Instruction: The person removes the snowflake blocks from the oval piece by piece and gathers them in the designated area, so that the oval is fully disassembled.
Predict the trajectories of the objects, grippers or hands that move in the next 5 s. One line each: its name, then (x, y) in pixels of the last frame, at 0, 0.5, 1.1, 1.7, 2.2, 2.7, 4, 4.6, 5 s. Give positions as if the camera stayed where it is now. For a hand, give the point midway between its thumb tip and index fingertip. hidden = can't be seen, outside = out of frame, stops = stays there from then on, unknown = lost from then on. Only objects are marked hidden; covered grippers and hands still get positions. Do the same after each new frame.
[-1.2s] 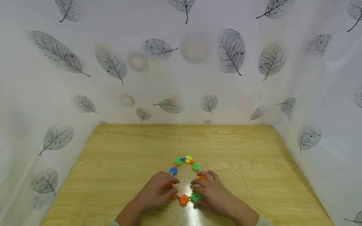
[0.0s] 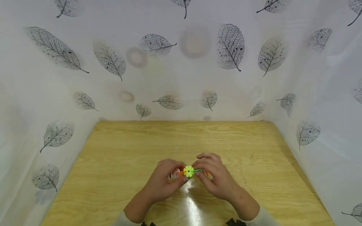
multicolored snowflake block chain: (189, 173) (190, 176) (190, 175) (190, 178) (191, 179) (190, 172) (206, 174) (199, 167) (199, 168)
left hand: (188, 174) (190, 175) (186, 171) (187, 170) (182, 172) (186, 186) (196, 173) (193, 171) (189, 170)
right hand: (193, 173) (192, 175) (190, 173) (189, 173) (198, 168) (197, 172) (194, 173) (203, 176) (202, 176)

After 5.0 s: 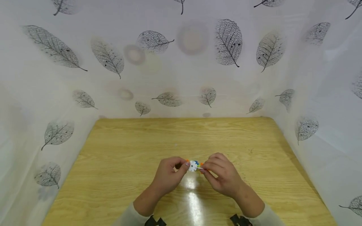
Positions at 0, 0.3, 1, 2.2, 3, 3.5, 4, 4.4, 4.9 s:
multicolored snowflake block chain: (198, 164) (185, 164) stops
white snowflake block: (193, 166) (174, 153) (156, 151) (138, 155) stops
left hand: (188, 166) (171, 155) (152, 151) (134, 154) (134, 154) (136, 152) (149, 152) (159, 155) (173, 159)

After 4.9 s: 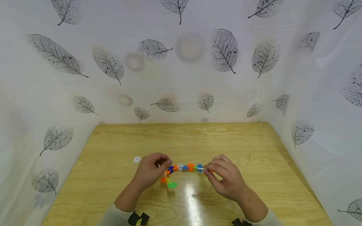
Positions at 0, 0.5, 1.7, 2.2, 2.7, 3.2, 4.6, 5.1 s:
multicolored snowflake block chain: (184, 168) (186, 168) (194, 170) (193, 168) (192, 168) (187, 169) stops
white snowflake block: (203, 169) (201, 169) (195, 170) (193, 170) (194, 170) (180, 160) (157, 153) (140, 152)
left hand: (171, 163) (183, 168) (193, 171) (191, 171) (191, 172) (178, 163) (153, 154) (136, 153)
right hand: (204, 172) (202, 172) (195, 174) (195, 172) (196, 173) (201, 173) stops

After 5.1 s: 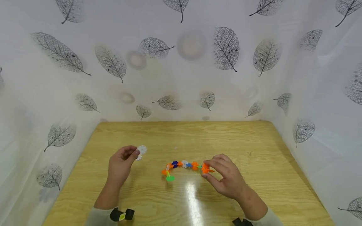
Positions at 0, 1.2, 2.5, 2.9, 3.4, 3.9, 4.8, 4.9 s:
white snowflake block: (141, 149) (130, 157) (131, 157) (131, 158) hidden hidden (131, 158) (131, 158)
left hand: (138, 151) (126, 157) (125, 158) (127, 158) (135, 155) (146, 154) (165, 160) (168, 161)

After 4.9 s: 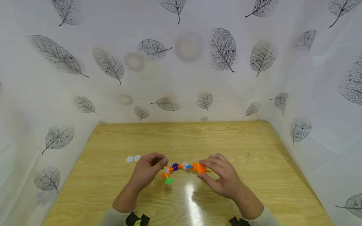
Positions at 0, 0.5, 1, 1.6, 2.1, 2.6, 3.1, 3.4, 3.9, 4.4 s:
multicolored snowflake block chain: (185, 167) (187, 166) (203, 172) (201, 171) (200, 166) (200, 167) (193, 166) (188, 164) stops
orange snowflake block: (201, 169) (197, 169) (196, 170) (194, 169) (193, 167) (192, 168) (185, 163) (177, 158) (165, 157) (156, 156)
left hand: (167, 161) (183, 167) (192, 172) (190, 171) (189, 169) (189, 169) (182, 165) (173, 159) (162, 157) (152, 157)
right hand: (198, 170) (195, 171) (193, 172) (196, 172) (199, 173) (198, 174) (202, 175) (207, 171) stops

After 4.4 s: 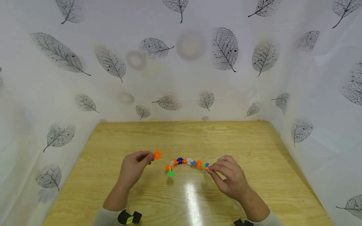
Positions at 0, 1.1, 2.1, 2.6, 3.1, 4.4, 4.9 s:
orange snowflake block: (157, 155) (134, 155) (123, 159) (123, 160) (123, 160) hidden (122, 160)
left hand: (153, 155) (130, 155) (119, 159) (118, 160) (118, 162) (135, 155) (154, 159)

